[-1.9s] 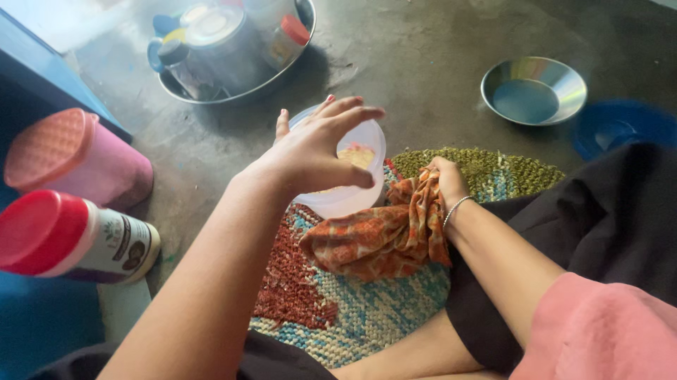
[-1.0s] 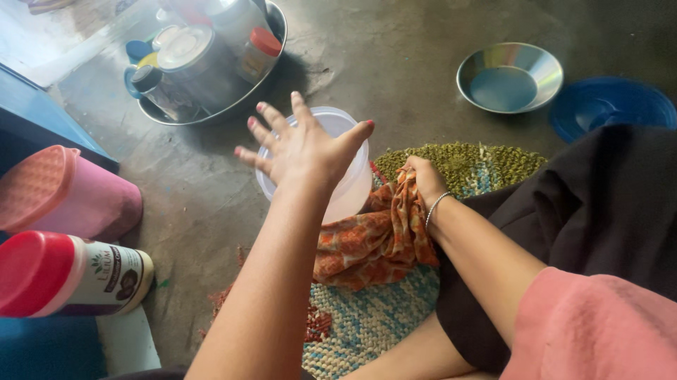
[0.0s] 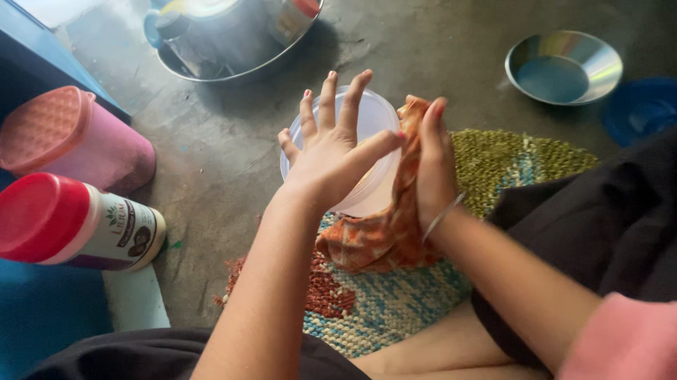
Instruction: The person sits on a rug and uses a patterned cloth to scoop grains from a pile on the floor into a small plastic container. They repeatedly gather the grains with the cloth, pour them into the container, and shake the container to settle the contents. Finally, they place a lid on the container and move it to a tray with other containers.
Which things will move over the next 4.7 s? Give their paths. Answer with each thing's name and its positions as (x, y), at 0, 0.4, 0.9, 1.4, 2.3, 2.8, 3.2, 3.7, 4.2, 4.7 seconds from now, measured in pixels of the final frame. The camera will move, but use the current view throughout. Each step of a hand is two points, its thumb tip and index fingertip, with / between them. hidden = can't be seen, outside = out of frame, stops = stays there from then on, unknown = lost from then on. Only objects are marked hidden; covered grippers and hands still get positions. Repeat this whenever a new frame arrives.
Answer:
translucent plastic container with yellow grains: (344, 153) (334, 149) (337, 147) (332, 147) (338, 155) (372, 159) (402, 145) (407, 141) (381, 144) (272, 167)
orange patterned cloth: (389, 222) (364, 228) (393, 222) (371, 225) (407, 221) (402, 243) (416, 224) (400, 232) (403, 233) (416, 218)
left hand: (400, 146)/(363, 75) (388, 133)/(353, 73) (387, 134)/(356, 78) (367, 128)/(335, 77) (370, 133)/(342, 84) (415, 129)/(379, 76) (465, 150)/(455, 87) (481, 122)/(450, 70) (323, 143)/(318, 122) (217, 186)/(211, 169)
right hand: (445, 104)/(402, 101) (396, 126)/(383, 108) (381, 90)/(363, 106) (380, 115)/(370, 107) (396, 118)/(392, 133) (445, 162)/(448, 181) (488, 151)/(479, 161) (477, 149)/(464, 162) (479, 149)/(468, 161) (479, 139)/(469, 149)

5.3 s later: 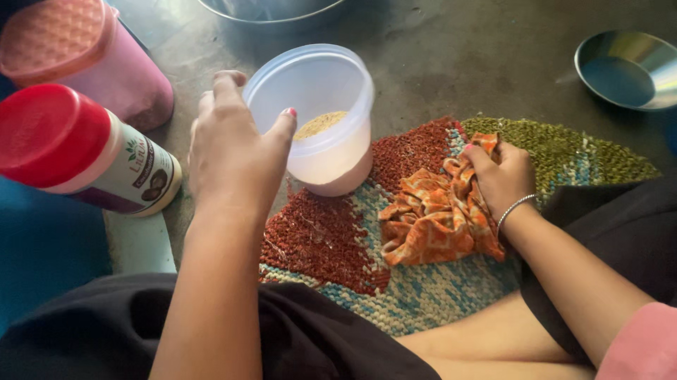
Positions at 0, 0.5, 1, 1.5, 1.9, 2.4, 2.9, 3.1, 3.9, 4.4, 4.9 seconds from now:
translucent plastic container with yellow grains: (315, 121) (311, 119) (312, 119) (305, 102) (292, 100) (287, 98) (290, 96) (290, 96) (295, 99) (296, 100) (303, 105)
orange patterned cloth: (439, 211) (439, 217) (439, 216) (445, 192) (381, 163) (354, 158) (376, 186) (372, 171) (381, 178) (362, 149) (379, 200)
left hand: (290, 109)/(235, 75) (348, 151)/(325, 126) (335, 146)/(328, 131) (326, 93)/(306, 80) (325, 100)/(314, 84) (319, 103)/(309, 89) (323, 101)/(310, 87) (320, 100)/(311, 86) (326, 113)/(320, 103) (335, 113)/(324, 97) (334, 123)/(334, 111)
right hand: (468, 147)/(470, 153) (466, 151)/(474, 155) (467, 150)/(475, 156) (474, 103)/(500, 102) (344, 83)/(353, 72) (344, 124)/(348, 78) (312, 193)/(315, 134) (338, 153)/(342, 94) (321, 161)/(344, 100) (366, 117)/(372, 65) (287, 220)/(294, 179)

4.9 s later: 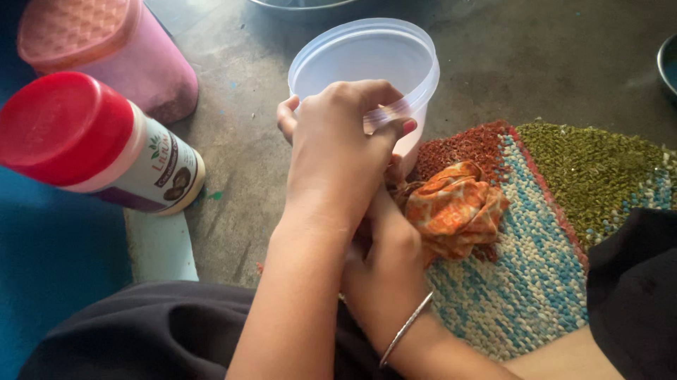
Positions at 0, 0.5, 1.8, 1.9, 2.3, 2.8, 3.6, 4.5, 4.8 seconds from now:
translucent plastic container with yellow grains: (368, 95) (366, 90) (378, 109) (373, 110) (370, 110) (379, 107) (374, 95) (381, 93) (371, 116)
orange patterned cloth: (450, 211) (420, 173) (435, 206) (442, 215) (453, 235) (499, 212) (447, 209) (430, 208) (449, 184)
left hand: (405, 118)/(403, 104) (397, 116)/(403, 100) (346, 101)/(277, 70) (339, 104)/(272, 87) (331, 118)/(278, 90) (355, 129)/(315, 85) (320, 92)/(299, 62) (329, 87)/(303, 59) (334, 100)/(298, 68)
right hand: (339, 227)/(348, 180) (421, 181)/(433, 103) (468, 199)/(446, 160) (475, 213)/(451, 174) (487, 233)/(465, 196) (542, 150)/(507, 106) (341, 128)/(369, 109) (362, 65)/(379, 98) outside/(416, 34)

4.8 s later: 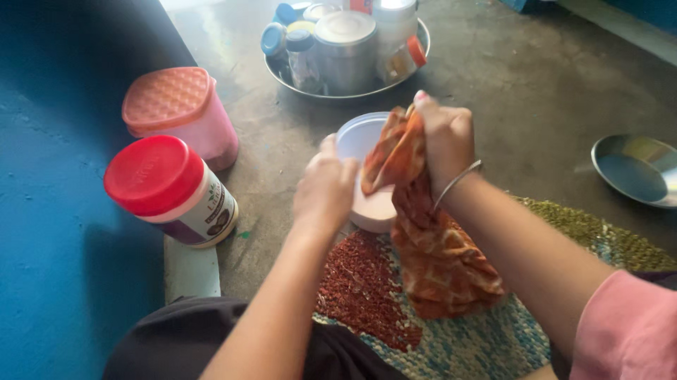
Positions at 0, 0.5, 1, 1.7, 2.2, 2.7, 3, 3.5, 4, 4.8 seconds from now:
translucent plastic container with yellow grains: (376, 171) (375, 166) (380, 156) (380, 157) (400, 169) (404, 173) (406, 171) (400, 157) (389, 154) (378, 149)
orange patterned cloth: (428, 222) (444, 204) (437, 216) (450, 218) (449, 243) (457, 222) (448, 220) (443, 202) (458, 196) (505, 241)
left hand: (351, 159)/(327, 135) (346, 157)/(325, 139) (353, 154)/(330, 132) (354, 153)/(335, 130) (362, 174)/(358, 139) (364, 174)/(372, 136) (375, 170)/(376, 132) (364, 158)/(368, 122) (346, 153)/(346, 122) (338, 147)/(331, 126)
right hand: (423, 93)/(408, 123) (413, 92)/(410, 115) (385, 135)/(398, 155) (386, 134)/(395, 153) (398, 187)/(411, 200) (416, 177)/(440, 173) (415, 169)/(434, 176) (449, 120)/(438, 159) (476, 146)/(455, 166) (411, 253)/(441, 193)

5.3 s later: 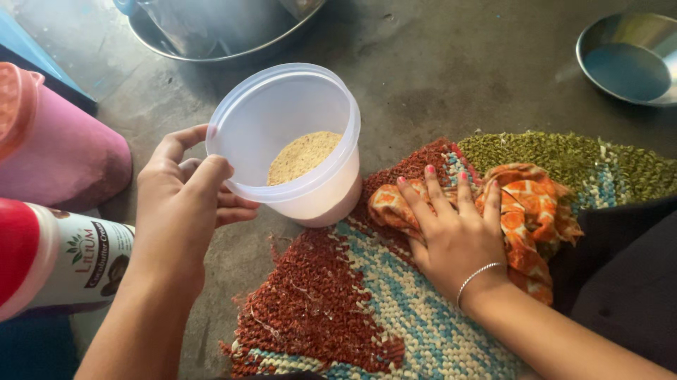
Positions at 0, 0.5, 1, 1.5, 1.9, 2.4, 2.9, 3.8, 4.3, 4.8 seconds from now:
translucent plastic container with yellow grains: (291, 145) (296, 158) (422, 214) (477, 191) (470, 193) (474, 214) (439, 216) (464, 226) (445, 220) (467, 214)
orange patterned cloth: (497, 211) (509, 198) (608, 112) (573, 191) (561, 199) (568, 192) (546, 196) (493, 209) (563, 200) (504, 186)
left hand: (222, 162)/(217, 132) (208, 178)/(212, 133) (350, 180)/(376, 125) (501, 122)/(554, 119) (575, 146)/(501, 89) (538, 198)/(469, 90) (506, 208)/(436, 104) (533, 233)/(484, 109) (523, 212)/(443, 98) (550, 215)/(456, 93)
right hand: (411, 236)/(402, 179) (441, 207)/(428, 167) (602, 124)/(576, 75) (538, 201)/(506, 184) (509, 194)/(489, 152) (518, 178)/(494, 129) (577, 91)/(446, 81) (491, 130)/(470, 151) (637, 90)/(485, 81) (528, 103)/(462, 125)

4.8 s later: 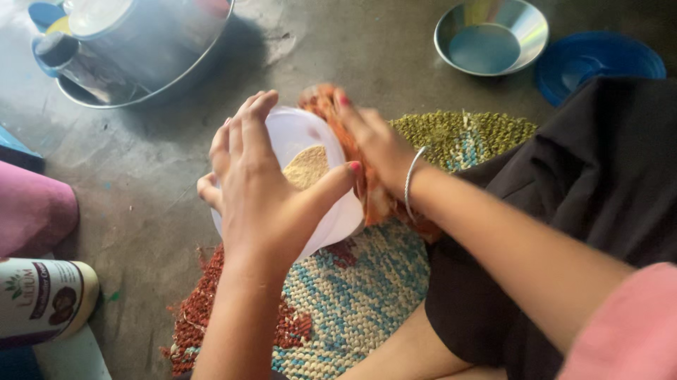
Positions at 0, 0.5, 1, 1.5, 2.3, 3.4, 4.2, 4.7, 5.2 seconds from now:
translucent plastic container with yellow grains: (296, 185) (297, 196) (243, 115) hidden hidden outside (66, 150) (60, 151) (116, 187)
orange patterned cloth: (360, 158) (372, 168) (380, 180) hidden hidden hidden (96, 125) (69, 213) (69, 168)
left hand: (353, 175)/(269, 98) (363, 162)/(274, 104) (250, 129)/(262, 117) unknown
right hand: (342, 93)/(327, 115) (359, 141)/(390, 151) (348, 115)/(349, 145) unknown

